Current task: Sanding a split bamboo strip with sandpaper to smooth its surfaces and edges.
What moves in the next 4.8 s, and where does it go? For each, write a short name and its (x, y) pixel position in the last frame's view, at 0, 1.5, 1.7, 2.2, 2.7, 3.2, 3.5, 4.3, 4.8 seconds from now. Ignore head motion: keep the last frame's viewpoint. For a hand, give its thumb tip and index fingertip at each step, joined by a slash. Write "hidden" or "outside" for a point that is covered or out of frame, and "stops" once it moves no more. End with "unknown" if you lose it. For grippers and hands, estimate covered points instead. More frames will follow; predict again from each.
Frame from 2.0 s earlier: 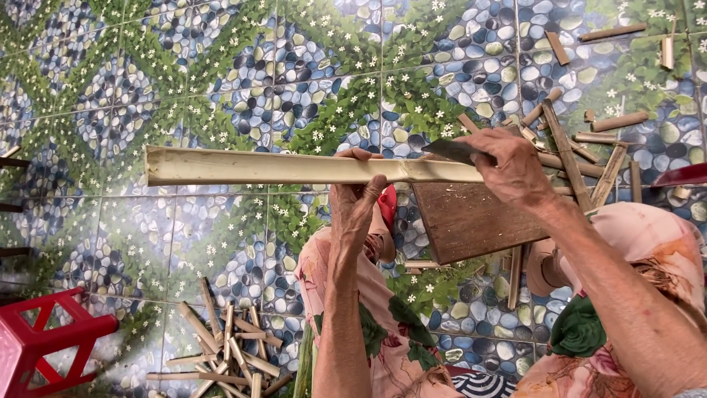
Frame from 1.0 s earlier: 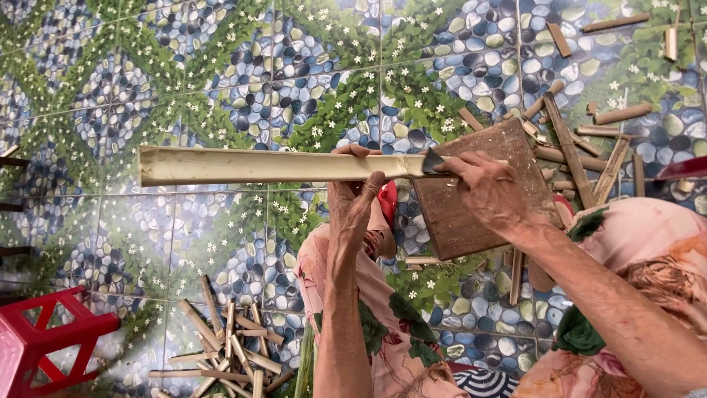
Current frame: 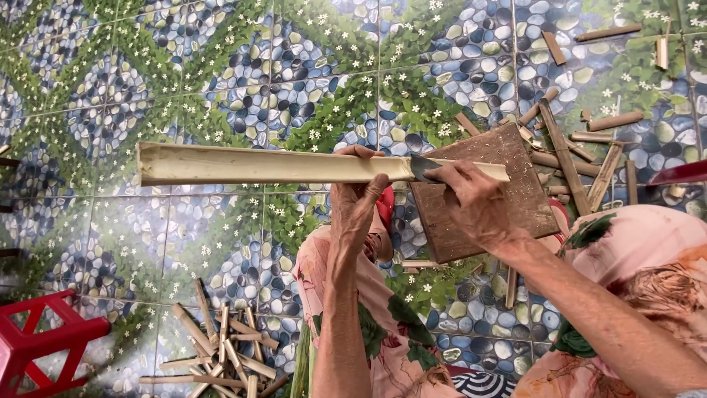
long split green bamboo strip: (320, 168) (307, 158) (310, 161) (314, 161) (312, 161) (311, 162) (310, 162) (309, 166) (319, 163)
dark sandpaper sheet: (425, 168) (438, 162) (466, 166) (489, 165) (451, 152) (447, 147) (447, 146) (457, 155) (490, 156)
right hand: (446, 178)/(432, 178) (463, 169)/(449, 161) (481, 182)/(475, 165) (502, 186)/(502, 170) (459, 158)/(435, 130) (438, 165)/(439, 155) (437, 163)/(439, 157) (458, 158)/(444, 132) (496, 172)/(490, 149)

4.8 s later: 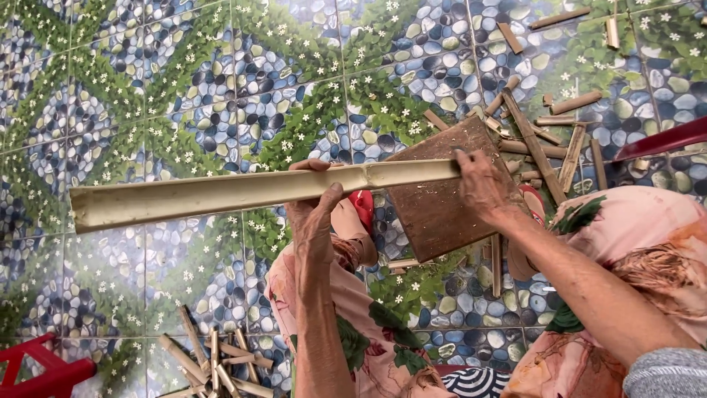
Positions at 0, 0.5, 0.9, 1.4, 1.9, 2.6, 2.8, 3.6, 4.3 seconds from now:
long split green bamboo strip: (282, 187) (277, 185) (277, 182) (270, 180) (275, 169) (459, 86) (479, 80) (308, 187) (313, 187)
dark sandpaper sheet: (457, 158) (398, 174) (446, 170) (430, 177) (406, 183) (435, 117) (461, 95) (373, 197) (379, 155)
left hand: (338, 181)/(319, 167) (332, 179)/(313, 168) (327, 175)/(309, 164) (340, 179)/(316, 160) (324, 173)/(329, 169) (419, 209)/(417, 197) (443, 219)/(445, 192) (306, 180)/(310, 163) (311, 178)/(313, 164)
right hand: (465, 173)/(456, 151) (422, 187)/(399, 173) (471, 173)/(453, 167) (440, 182)/(433, 179) (412, 182)/(409, 180) (434, 124)/(439, 106) (471, 115)/(478, 93) (380, 196)/(378, 181) (395, 177)/(373, 149)

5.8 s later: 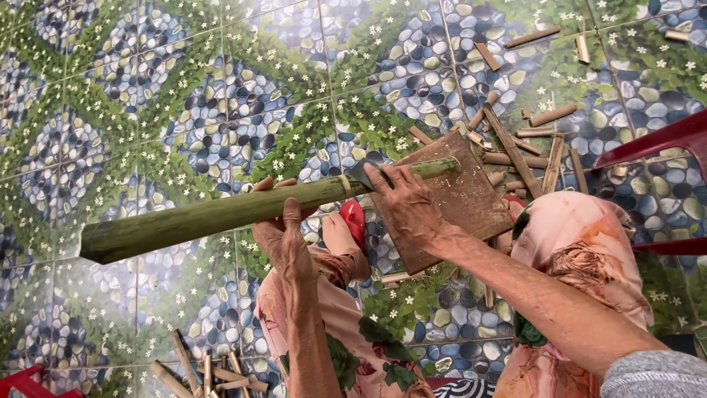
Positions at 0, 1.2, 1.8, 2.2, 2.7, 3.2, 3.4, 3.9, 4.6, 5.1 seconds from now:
long split green bamboo strip: (285, 200) (282, 200) (279, 196) (275, 195) stops
dark sandpaper sheet: (367, 171) (423, 160) (413, 161) (378, 165) (372, 165) (361, 171) (358, 167) (379, 165) (413, 160) (409, 159)
left hand: (288, 197)/(266, 182) (300, 195)/(288, 180) (303, 191)/(290, 176) (301, 187)/(284, 174) (299, 188)/(281, 174) stops
right hand: (389, 192)/(365, 166) (445, 181)/(430, 164) (433, 188)/(415, 150) (414, 193)/(385, 159) (398, 195)/(379, 158) (388, 196)/(368, 166) (379, 191)/(362, 161) (408, 186)/(388, 158) (430, 184)/(419, 154) (426, 187)/(418, 153)

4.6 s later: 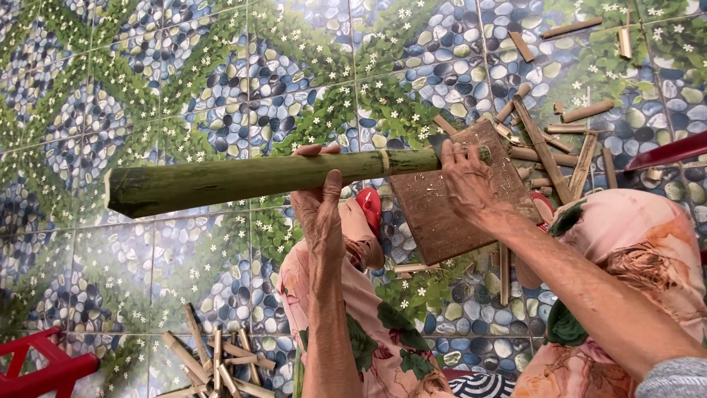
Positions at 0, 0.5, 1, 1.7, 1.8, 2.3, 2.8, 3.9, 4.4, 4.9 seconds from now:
long split green bamboo strip: (307, 171) (305, 170) (303, 169) (289, 178) (290, 179) (282, 180) (285, 176) (277, 171) (279, 170) (273, 172)
dark sandpaper sheet: (441, 149) (436, 148) (467, 145) (450, 150) (436, 152) (390, 158) (388, 170) (462, 157) (415, 150) (465, 151)
left hand: (336, 166)/(316, 149) (332, 165)/(311, 148) (333, 165)/(311, 148) (318, 157)/(326, 160) (318, 156)/(326, 158) (315, 156)/(322, 158) (309, 156)/(315, 153) (309, 154)/(314, 149) (319, 154)/(320, 149) (321, 154)/(323, 149)
right hand: (457, 175)/(448, 144) (451, 178)/(446, 142) (474, 173)/(474, 145) (462, 179)/(460, 163) (440, 172)/(439, 162) (423, 188)/(398, 158) (419, 186)/(393, 167) (485, 174)/(470, 157) (438, 179)/(415, 148) (472, 174)/(468, 151)

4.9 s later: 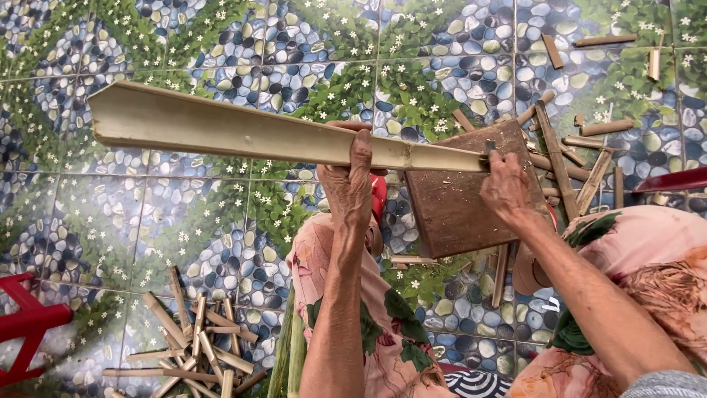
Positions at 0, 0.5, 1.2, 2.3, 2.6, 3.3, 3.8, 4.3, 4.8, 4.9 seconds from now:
long split green bamboo strip: (312, 142) (315, 141) (316, 140) (319, 138) (334, 140) (333, 140) (319, 143) (316, 144) (316, 150) (349, 145)
dark sandpaper sheet: (488, 154) (487, 164) (501, 149) (532, 150) (438, 159) (443, 154) (422, 154) (486, 158) (464, 175) (462, 163)
left hand: (366, 131)/(366, 126) (356, 128)/(356, 122) (362, 126)/(362, 122) (377, 139)/(369, 126) (383, 136)/(377, 125) (382, 136)/(376, 124) (362, 129)/(357, 125) (350, 132)/(354, 129) (328, 130)/(334, 124) (338, 131)/(343, 127)
right hand: (492, 178)/(492, 155) (497, 186)/(490, 162) (489, 167)/(489, 157) (545, 151)/(541, 107) (455, 176)/(443, 164) (469, 161)/(450, 157) (450, 170)/(428, 162) (497, 168)/(486, 157) (464, 173)/(464, 161) (465, 159)/(467, 142)

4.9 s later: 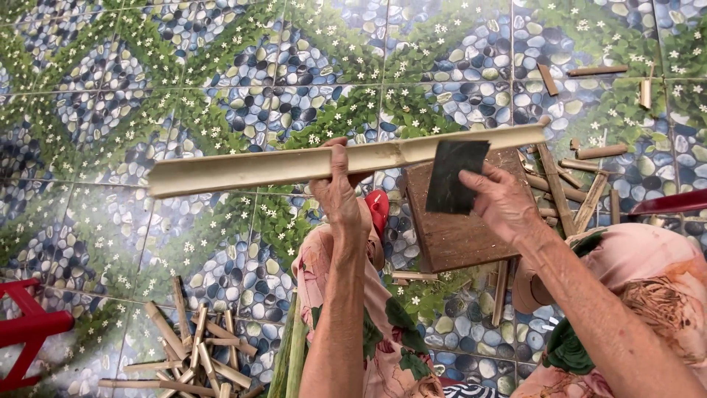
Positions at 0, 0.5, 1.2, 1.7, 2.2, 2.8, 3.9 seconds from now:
long split green bamboo strip: (348, 159) (568, 126) (466, 110) (259, 143) (307, 143) (303, 168) (316, 197)
dark sandpaper sheet: (455, 177) (553, 116) (479, 157) (513, 134) (467, 161) (444, 180) (432, 201)
left hand: (339, 146)/(342, 142) (440, 178)/(446, 171) (420, 156)/(420, 147) (342, 160)/(307, 140) (388, 171)/(379, 150) (396, 180)/(392, 169) (389, 215)/(374, 189)
right hand: (457, 173)/(459, 157) (560, 122)/(570, 103) (483, 167)/(494, 121) (519, 129)/(520, 128) (470, 158)/(468, 159) (441, 183)/(435, 168) (444, 203)/(435, 205)

